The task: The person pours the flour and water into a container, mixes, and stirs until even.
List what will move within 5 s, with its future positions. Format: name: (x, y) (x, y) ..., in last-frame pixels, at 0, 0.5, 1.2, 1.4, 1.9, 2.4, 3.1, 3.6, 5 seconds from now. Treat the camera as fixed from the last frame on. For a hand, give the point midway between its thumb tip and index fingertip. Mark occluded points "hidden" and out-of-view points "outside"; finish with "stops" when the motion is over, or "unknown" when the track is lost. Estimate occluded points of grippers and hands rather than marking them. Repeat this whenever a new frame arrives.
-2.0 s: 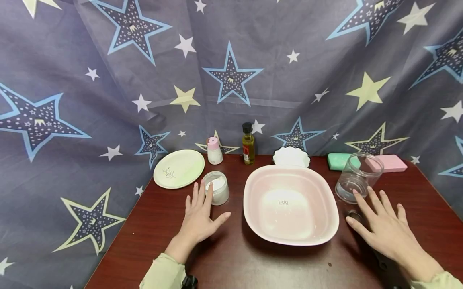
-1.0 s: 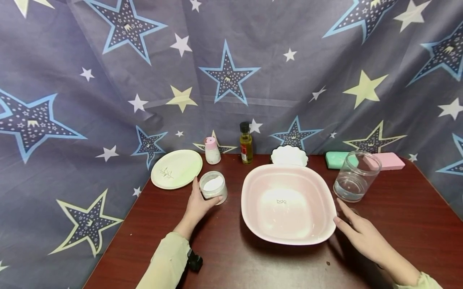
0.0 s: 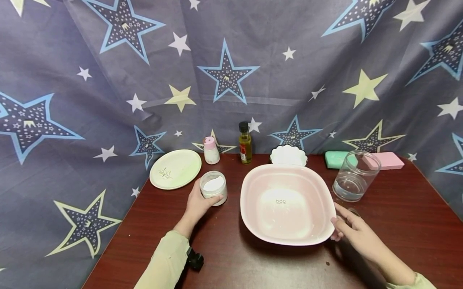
small clear jar of flour: (213, 187) (213, 181) (229, 171) (238, 171) (255, 174) (260, 177) (263, 179) (265, 181) (266, 183)
left hand: (210, 186) (210, 180) (227, 172) (234, 172) (248, 173) (254, 175) (259, 177) (260, 176) (262, 174)

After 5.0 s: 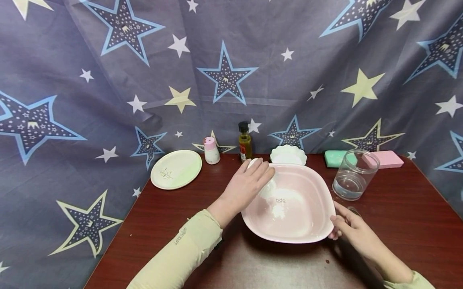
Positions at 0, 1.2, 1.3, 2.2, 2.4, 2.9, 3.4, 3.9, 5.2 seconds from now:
small clear jar of flour: (265, 182) (244, 165) (237, 165) (213, 182) stops
left hand: (261, 173) (241, 167) (235, 165) (209, 179) (209, 181) (205, 183) (202, 187) (228, 197) (245, 203)
right hand: (323, 207) (322, 207) (322, 208) (322, 208) (322, 207) (322, 207) (322, 207) (322, 207) (348, 195)

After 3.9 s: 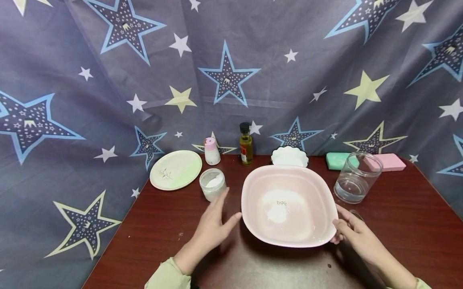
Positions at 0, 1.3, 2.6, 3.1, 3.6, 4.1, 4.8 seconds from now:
large clear cup: (357, 178) (357, 178) (358, 177) (358, 178) (360, 174) (349, 174) (331, 179)
left hand: (229, 199) (247, 206) unknown
right hand: (325, 211) (351, 198) (354, 174) (353, 174) (355, 172) (343, 176) (331, 180)

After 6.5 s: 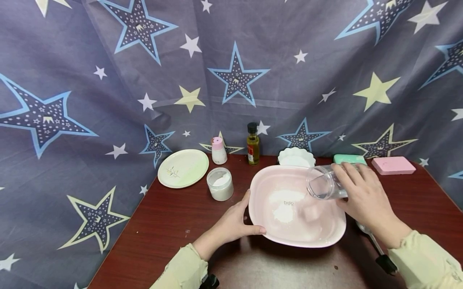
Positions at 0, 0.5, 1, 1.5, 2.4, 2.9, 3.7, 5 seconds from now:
large clear cup: (328, 182) (326, 181) (323, 181) (320, 180) (320, 180) (321, 181) (341, 167) (371, 181)
right hand: (331, 181) (329, 180) (327, 179) (323, 177) (323, 178) (324, 177) (339, 170) (370, 179)

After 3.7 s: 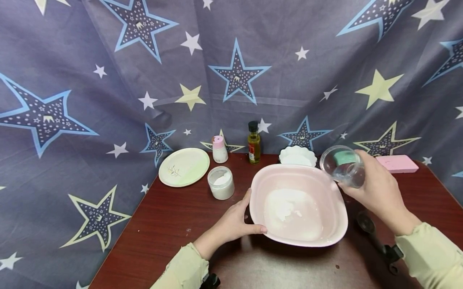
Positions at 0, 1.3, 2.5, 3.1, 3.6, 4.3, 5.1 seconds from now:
large clear cup: (343, 166) (374, 180) stops
long brown spoon: (373, 235) (373, 235) (373, 235) (373, 236) (371, 234) (383, 203) (352, 184)
right hand: (341, 169) (372, 178) (380, 249) (381, 262) (381, 261) (391, 232) (367, 203)

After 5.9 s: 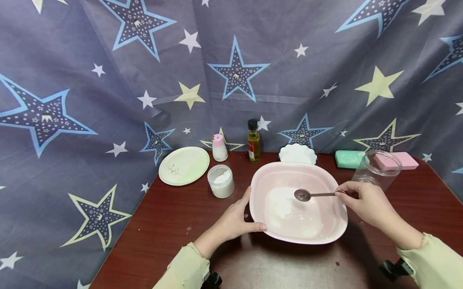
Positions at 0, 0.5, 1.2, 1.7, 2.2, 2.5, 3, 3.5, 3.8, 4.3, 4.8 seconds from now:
long brown spoon: (316, 195) (302, 204) (295, 203) (302, 199) (315, 203) (316, 209) (301, 213) (293, 207) (292, 204) (297, 198) (307, 195)
right hand: (331, 193) (313, 199) (303, 200) (311, 197) (323, 199) (324, 204) (311, 210) (304, 205) (304, 202) (307, 195) (314, 192)

